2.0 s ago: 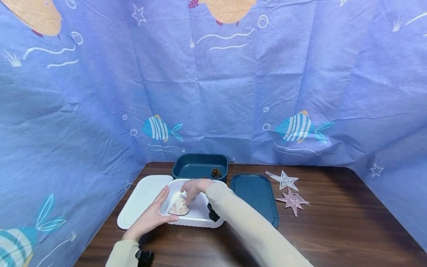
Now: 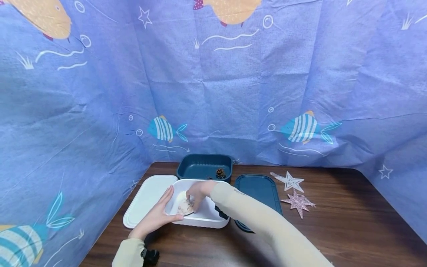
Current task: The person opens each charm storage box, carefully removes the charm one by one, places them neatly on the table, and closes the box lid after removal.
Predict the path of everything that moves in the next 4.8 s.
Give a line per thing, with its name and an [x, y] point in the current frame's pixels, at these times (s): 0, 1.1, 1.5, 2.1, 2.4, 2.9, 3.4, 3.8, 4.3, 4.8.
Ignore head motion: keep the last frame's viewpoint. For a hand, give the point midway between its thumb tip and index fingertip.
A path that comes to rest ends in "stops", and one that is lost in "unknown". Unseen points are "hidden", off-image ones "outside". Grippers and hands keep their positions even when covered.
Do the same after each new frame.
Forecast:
white wooden heart charm: [185, 206] [184, 207] [186, 207] [187, 208] [186, 205] [181, 207] [191, 187] [212, 176] [254, 171] [289, 177]
right hand: [191, 208] [185, 212] [189, 212] [187, 212] [185, 207] [181, 204] [192, 183] [215, 174] [261, 167] [299, 171]

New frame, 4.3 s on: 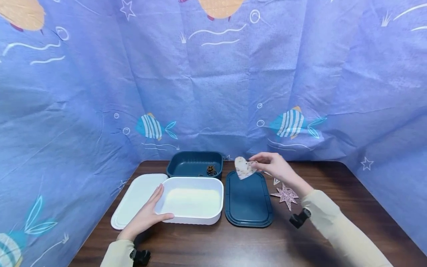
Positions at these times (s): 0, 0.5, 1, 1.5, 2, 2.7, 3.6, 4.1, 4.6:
white wooden heart charm: [244, 168] [278, 172] [291, 192] [292, 212] [293, 223] stops
right hand: [251, 164] [287, 166] [298, 185] [298, 204] [298, 214] [299, 219] [301, 213] [305, 196] [288, 176]

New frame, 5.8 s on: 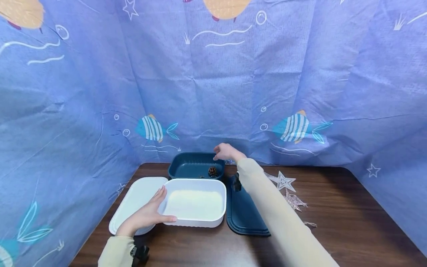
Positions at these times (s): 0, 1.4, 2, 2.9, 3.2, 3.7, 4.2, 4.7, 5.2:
brown pine cone charm: [213, 171] [207, 171] [220, 156] [283, 140] [300, 144] [311, 160] [311, 172] [315, 177] [324, 179]
right hand: [213, 155] [206, 175] [219, 161] [281, 141] [299, 144] [312, 156] [313, 171] [316, 177] [325, 180]

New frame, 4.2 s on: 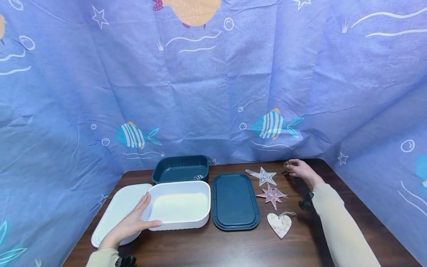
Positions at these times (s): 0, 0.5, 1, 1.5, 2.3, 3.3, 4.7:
brown pine cone charm: [288, 165] [292, 170] [300, 171] [299, 171] [298, 172] hidden [297, 173]
right hand: [291, 165] [294, 170] [302, 172] [300, 172] [303, 173] [279, 151] [199, 161]

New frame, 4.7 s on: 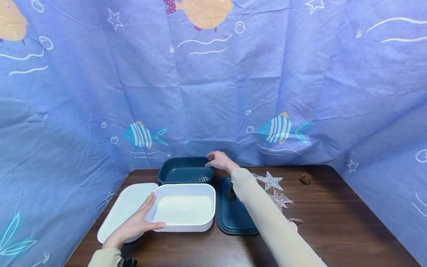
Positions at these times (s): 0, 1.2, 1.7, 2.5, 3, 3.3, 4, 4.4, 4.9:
white-tipped pine cone charm: [204, 179] hidden hidden [198, 177] [196, 168] [194, 158] [230, 139] [261, 134] [287, 140]
right hand: [205, 162] [194, 180] [197, 180] [197, 182] [190, 167] [188, 157] [226, 133] [257, 129] [286, 133]

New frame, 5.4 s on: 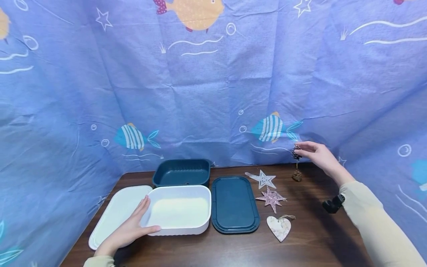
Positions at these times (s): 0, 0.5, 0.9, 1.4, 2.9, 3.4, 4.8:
white-tipped pine cone charm: [296, 153] [306, 168] [307, 173] [307, 183] [307, 190] stops
right hand: [297, 148] [306, 160] [307, 168] [307, 176] [308, 184] [309, 184] [211, 151]

